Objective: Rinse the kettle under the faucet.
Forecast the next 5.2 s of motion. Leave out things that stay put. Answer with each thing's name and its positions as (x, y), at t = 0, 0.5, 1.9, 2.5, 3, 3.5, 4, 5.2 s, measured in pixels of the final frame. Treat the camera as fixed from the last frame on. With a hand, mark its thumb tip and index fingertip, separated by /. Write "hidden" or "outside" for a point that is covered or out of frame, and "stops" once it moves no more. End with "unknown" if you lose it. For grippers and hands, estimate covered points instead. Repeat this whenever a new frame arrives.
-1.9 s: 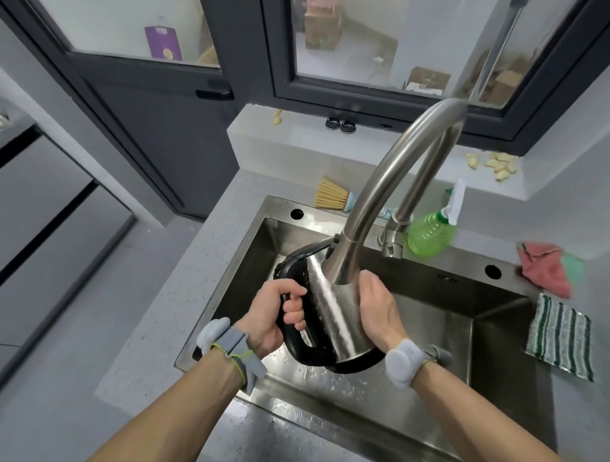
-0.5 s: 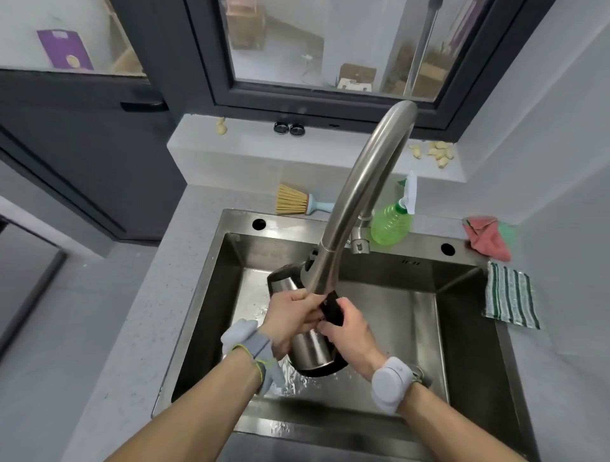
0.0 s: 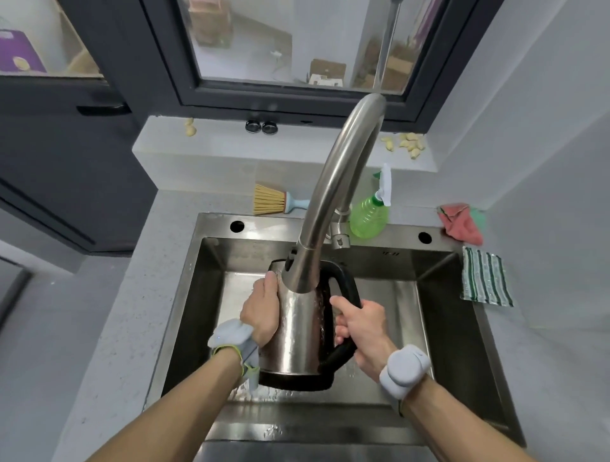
stainless steel kettle with black handle: (300, 329) (298, 327) (308, 338) (286, 331) (292, 337) (277, 341) (279, 339) (289, 325)
left hand: (269, 274)/(276, 280) (280, 269)/(279, 262) (281, 275)/(291, 297) (279, 294)/(267, 328) (271, 297)/(260, 343) (249, 311)/(250, 352) (233, 312)/(232, 346) (234, 287)/(227, 324)
right hand: (331, 300)/(340, 307) (332, 300)/(345, 304) (280, 329)/(290, 325) (318, 283)/(330, 276) (301, 294)/(310, 278) (290, 298)/(292, 284) (331, 249)/(340, 236) (334, 243)/(333, 233)

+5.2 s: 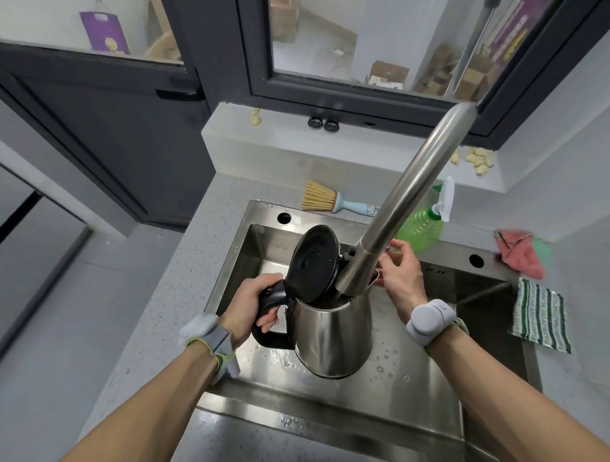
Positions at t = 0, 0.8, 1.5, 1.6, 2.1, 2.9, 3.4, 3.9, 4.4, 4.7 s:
stainless steel kettle with black handle: (329, 324) (341, 317) (343, 314) (342, 314) (342, 314) (306, 327) (274, 325) (295, 325) (375, 330) (371, 327)
curved steel faucet: (440, 148) (439, 148) (438, 148) (438, 147) (437, 148) (434, 148) (395, 86) stops
left hand: (280, 277)/(270, 311) (291, 263)/(278, 298) (292, 261)/(280, 299) (291, 262)/(279, 298) (289, 264)/(279, 300) (263, 283)/(255, 318) (240, 283)/(231, 320) (293, 273)/(281, 297) (351, 255)/(342, 265) (359, 259)/(351, 260)
right hand: (383, 251)/(384, 241) (381, 267)/(382, 249) (385, 266)/(383, 247) (387, 266)/(384, 248) (388, 260)/(384, 246) (385, 242)/(380, 283) (264, 238)/(273, 205) (295, 306)/(314, 247) (388, 331)/(416, 293) (396, 322)/(418, 298)

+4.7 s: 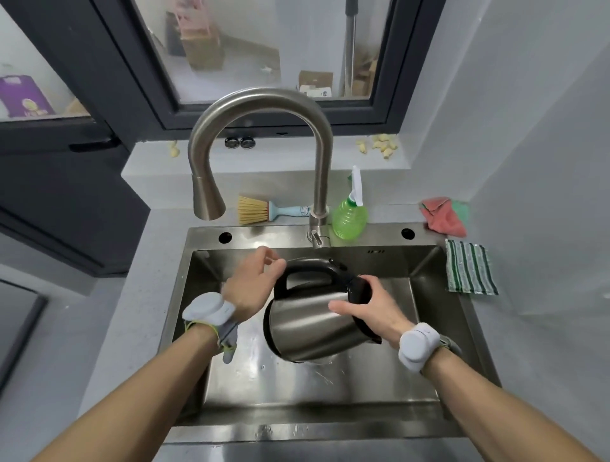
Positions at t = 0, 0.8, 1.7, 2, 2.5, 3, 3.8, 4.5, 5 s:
stainless steel kettle with black handle: (315, 318) (337, 325) (350, 329) (352, 330) (316, 328) (317, 329) (322, 325) (321, 334) (314, 338)
left hand: (282, 259)/(279, 262) (289, 267)/(284, 269) (301, 272)/(292, 272) (296, 273)/(287, 270) (267, 266)/(262, 260) (255, 258)/(251, 253) (280, 301)/(290, 262) (311, 316)/(304, 315) (323, 303)/(319, 301)
right hand: (330, 307)/(355, 280) (347, 312)/(367, 290) (357, 318)/(375, 289) (352, 321)/(378, 285) (323, 319)/(351, 292) (312, 319)/(350, 291) (321, 322)/(353, 278) (358, 309)/(346, 282) (358, 308)/(353, 296)

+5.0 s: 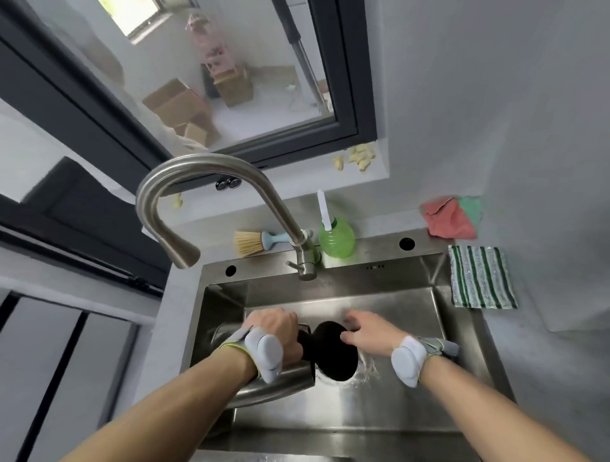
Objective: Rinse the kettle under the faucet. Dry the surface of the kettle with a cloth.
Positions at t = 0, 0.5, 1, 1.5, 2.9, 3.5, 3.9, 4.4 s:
stainless steel kettle with black handle: (281, 373) (283, 365) (281, 356) (280, 353) (292, 359) (220, 359) (190, 388) (199, 399)
pink and green cloth: (451, 217) (451, 217) (451, 217) (451, 217) (353, 255) (250, 292) (237, 329) (250, 312)
left hand: (292, 337)/(287, 335) (315, 327)/(310, 319) (316, 309)/(311, 304) (313, 319)/(307, 314) (292, 313)/(284, 314) (208, 340)/(199, 342) (182, 360)/(177, 358) (186, 368)/(183, 367)
right hand: (341, 336)/(343, 321) (361, 333)/(362, 331) (383, 332)/(372, 331) (368, 311)/(368, 289) (346, 251)/(349, 262) (217, 311)/(227, 309) (202, 328)/(210, 319) (193, 322)/(222, 315)

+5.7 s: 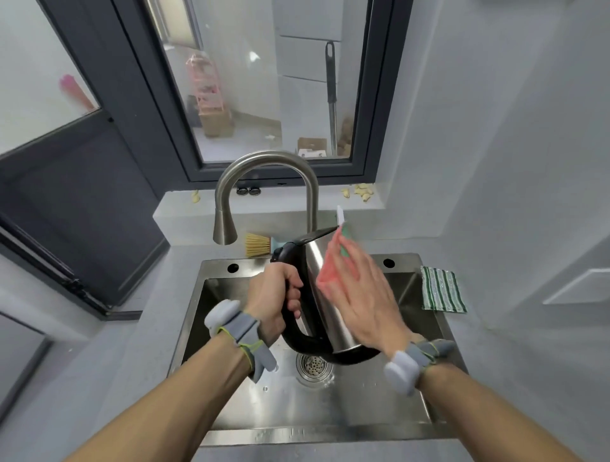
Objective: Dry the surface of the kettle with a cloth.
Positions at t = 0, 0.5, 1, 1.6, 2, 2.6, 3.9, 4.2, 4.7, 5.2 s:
stainless steel kettle with black handle: (319, 295) (327, 285) (337, 292) (301, 254) (319, 244) (313, 248) (307, 302) (314, 305) (300, 308) (294, 289)
pink and green cloth: (334, 267) (347, 271) (365, 254) (326, 247) (382, 255) (343, 310) (315, 251) (327, 255) (314, 262) (317, 278)
left hand: (302, 290)/(287, 282) (309, 285)/(293, 280) (294, 298)/(280, 291) (290, 263)/(271, 255) (287, 255)/(270, 251) (284, 259)/(266, 257) (295, 281)/(282, 285) (304, 282)/(290, 288) (311, 283)/(315, 277) (311, 300)/(312, 298)
right hand: (329, 281)/(335, 240) (341, 279)/(354, 244) (363, 227)/(339, 246) (314, 265)/(330, 229) (387, 237)/(374, 253) (347, 289)/(326, 285) (308, 225)/(301, 239) (318, 230)/(319, 262) (322, 255)/(300, 257) (322, 263)/(313, 291)

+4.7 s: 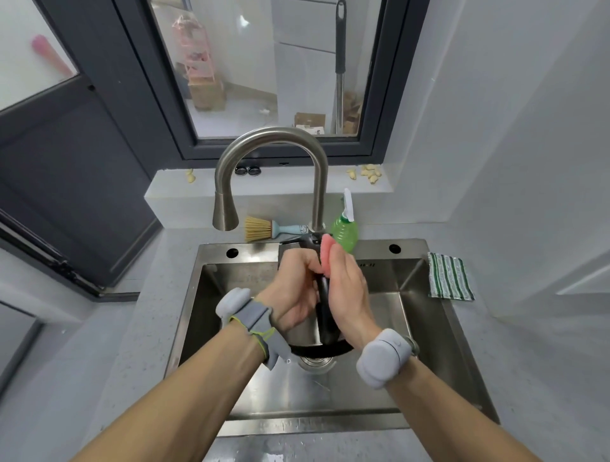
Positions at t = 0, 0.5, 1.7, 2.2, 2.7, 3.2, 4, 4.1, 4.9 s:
stainless steel kettle with black handle: (315, 305) (304, 281) (302, 324) (300, 312) (309, 299) (334, 275) (348, 232) (345, 241) (334, 269)
pink and green cloth: (327, 253) (328, 270) (329, 266) (306, 268) (340, 256) (353, 239) (381, 269) (395, 256) (398, 274)
left hand: (326, 278)/(331, 271) (323, 293)/(324, 291) (302, 285)/(296, 280) (287, 269)/(273, 279) (285, 255)/(276, 267) (319, 231)/(305, 240) (294, 221)/(290, 224) (293, 223)/(289, 224) (285, 247)/(276, 247)
right hand: (336, 246)/(311, 248) (334, 253)/(325, 282) (335, 263)/(324, 261) (306, 272)/(301, 279) (347, 264)/(340, 257) (356, 253)/(345, 230) (400, 239)/(381, 246) (419, 224)/(403, 245) (385, 234)/(374, 253)

